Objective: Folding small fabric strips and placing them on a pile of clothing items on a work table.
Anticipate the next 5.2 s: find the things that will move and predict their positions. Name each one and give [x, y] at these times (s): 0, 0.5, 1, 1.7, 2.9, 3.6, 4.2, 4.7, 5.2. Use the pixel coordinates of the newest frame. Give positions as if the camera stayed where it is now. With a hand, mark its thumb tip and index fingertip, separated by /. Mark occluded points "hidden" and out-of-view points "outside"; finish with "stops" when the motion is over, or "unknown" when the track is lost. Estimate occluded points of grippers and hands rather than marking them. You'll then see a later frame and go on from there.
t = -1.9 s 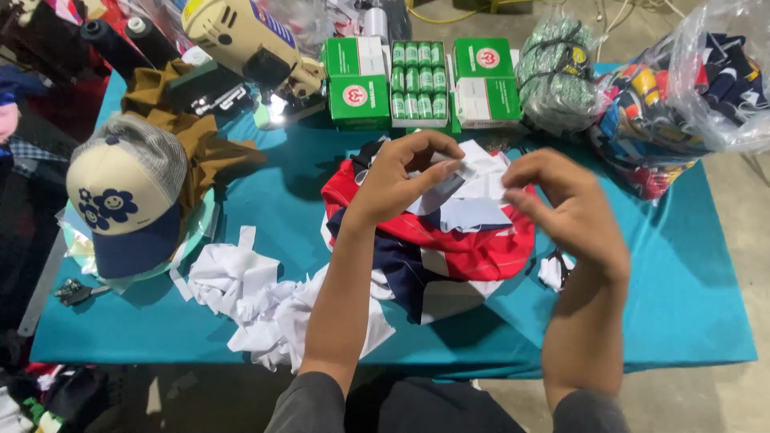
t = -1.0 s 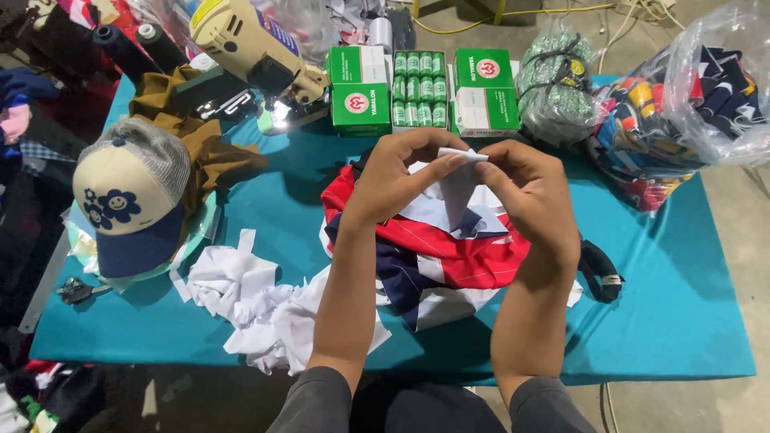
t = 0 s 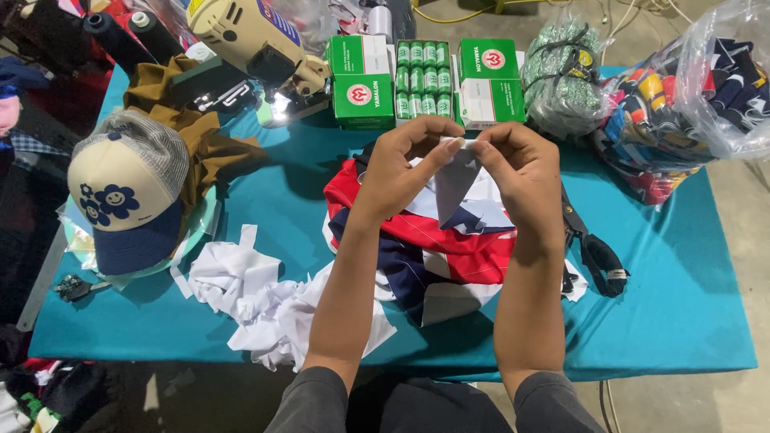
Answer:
navy and pale blue fabric strip: [455, 178] [458, 175] [465, 173] [458, 180] [462, 194] [464, 189] [460, 184] stops
left hand: [456, 146]/[461, 130] [459, 147]/[463, 132] [461, 138]/[468, 127] [444, 143]/[462, 140] [463, 165]/[468, 150] [460, 167]/[465, 151] [460, 158]/[469, 140] [461, 156]/[464, 137] [462, 153]/[466, 133]
right hand: [479, 142]/[473, 146] [472, 143]/[473, 136] [483, 139]/[485, 130] [479, 144]/[470, 146] [474, 159]/[467, 160] [479, 155]/[476, 153] [474, 152]/[472, 145] [471, 156]/[473, 143] [474, 152]/[475, 138]

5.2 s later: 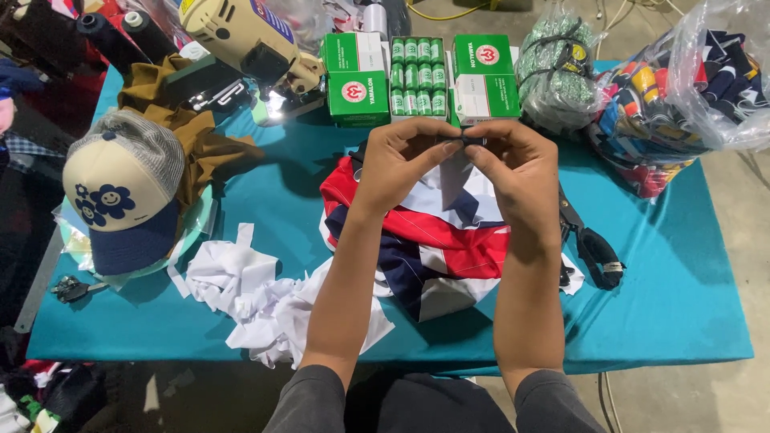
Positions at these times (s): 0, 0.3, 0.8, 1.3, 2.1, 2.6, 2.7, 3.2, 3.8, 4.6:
navy and pale blue fabric strip: [454, 176] [464, 175] [466, 165] [458, 167] [465, 172] [465, 170] [464, 169] [469, 170] [466, 176] [518, 159]
left hand: [457, 147]/[460, 127] [460, 145]/[464, 128] [461, 144]/[462, 127] [456, 143]/[462, 125] [457, 146]/[465, 129] [455, 145]/[461, 126] [453, 145]/[460, 125] [462, 154]/[468, 133] [463, 158]/[470, 141] [512, 196]/[516, 194]
right hand: [468, 146]/[469, 132] [472, 141]/[470, 130] [487, 147]/[498, 73] [469, 140]/[470, 132] [474, 144]/[472, 133] [474, 142]/[474, 128] [470, 143]/[470, 131] [499, 149]/[500, 78] [544, 152]/[502, 78] [560, 117]/[560, 123]

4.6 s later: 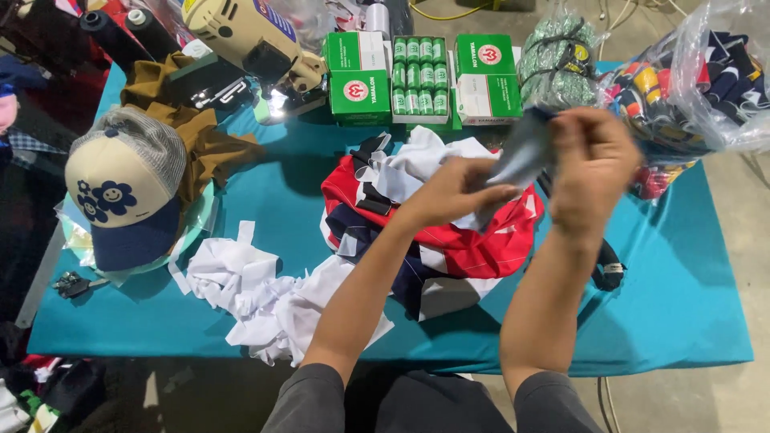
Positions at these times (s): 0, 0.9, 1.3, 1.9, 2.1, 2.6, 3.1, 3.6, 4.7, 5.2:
navy and pale blue fabric strip: [520, 156] [560, 157] [479, 175] [467, 190] [469, 186] [462, 181] [464, 174] [469, 179] [471, 174] [464, 168]
left hand: [514, 194]/[517, 192] [403, 129]/[399, 106] [467, 160]/[477, 141] [449, 157]/[461, 149] [454, 154]/[467, 142] [455, 149]/[463, 134] [451, 147]/[465, 133] [446, 159]/[462, 145] [457, 155]/[467, 129] [451, 162]/[451, 135]
right hand: [562, 114]/[562, 120] [593, 115]/[601, 116] [482, 159]/[491, 144] [480, 154]/[466, 152] [487, 146]/[473, 142] [480, 143]/[473, 133] [473, 146]/[475, 125] [479, 153]/[471, 140] [481, 151]/[475, 138] [473, 149]/[467, 135]

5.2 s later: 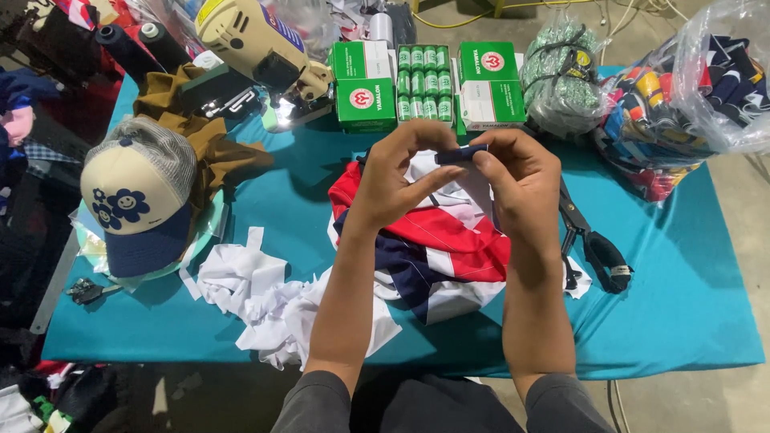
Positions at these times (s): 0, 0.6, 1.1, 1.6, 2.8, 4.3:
navy and pale blue fabric strip: [470, 173] [472, 171] [462, 177] [468, 171] [386, 130] [474, 152]
left hand: [458, 167]/[458, 141] [454, 156]/[464, 140] [443, 161]/[461, 138] [460, 158]/[466, 139] [233, 117]/[221, 107] [464, 152]/[475, 134]
right hand: [479, 154]/[473, 141] [480, 155]/[480, 136] [467, 157]/[456, 155] [480, 150]/[473, 143] [539, 153]/[539, 158] [493, 160]/[500, 92]

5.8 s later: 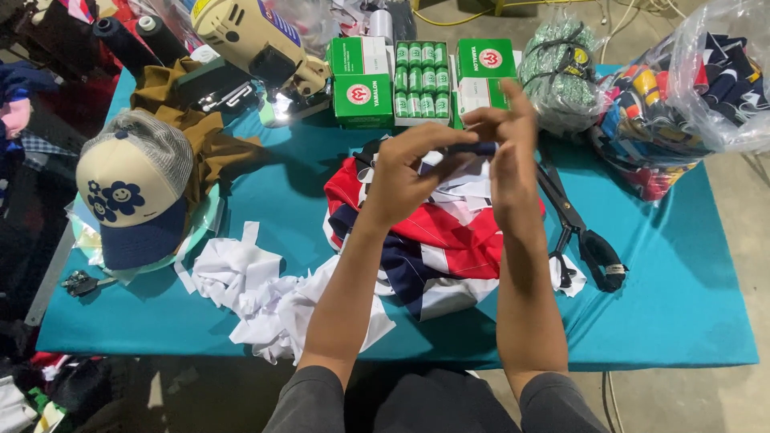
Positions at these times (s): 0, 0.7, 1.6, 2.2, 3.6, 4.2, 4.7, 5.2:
navy and pale blue fabric strip: [474, 153] [468, 148] [462, 148] [476, 161] [563, 143] [477, 161] [451, 154] [417, 138]
left hand: [468, 158]/[475, 137] [466, 159]/[471, 131] [458, 151]/[466, 131] [465, 166]/[475, 149] [446, 168]/[449, 176] [456, 160]/[460, 123] [463, 154]/[461, 131] [350, 99]/[344, 86]
right hand: [509, 146]/[505, 81] [486, 148]/[490, 131] [474, 145]/[479, 136] [545, 153]/[515, 80] [690, 128]/[682, 129] [486, 160]/[489, 151] [443, 169]/[442, 154] [464, 165]/[470, 171]

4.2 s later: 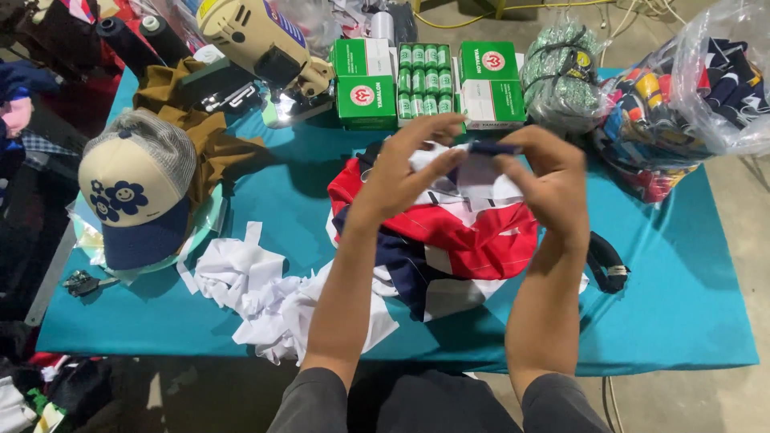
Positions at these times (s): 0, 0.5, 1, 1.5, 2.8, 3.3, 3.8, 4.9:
navy and pale blue fabric strip: [484, 160] [458, 153] [424, 137] [403, 124] [481, 168] [493, 167] [477, 159] [480, 152]
left hand: [464, 159]/[467, 123] [470, 153]/[469, 130] [358, 98]/[351, 85] [273, 97]/[266, 88] [476, 183]/[482, 148] [486, 172]/[501, 151] [471, 165]/[485, 149] [470, 156]/[484, 141]
right hand: [492, 159]/[495, 150] [449, 168]/[448, 153] [470, 165]/[476, 170] [535, 145]/[541, 146] [498, 172]/[502, 148] [573, 179]/[537, 92] [491, 163]/[483, 140] [572, 141]/[537, 76]

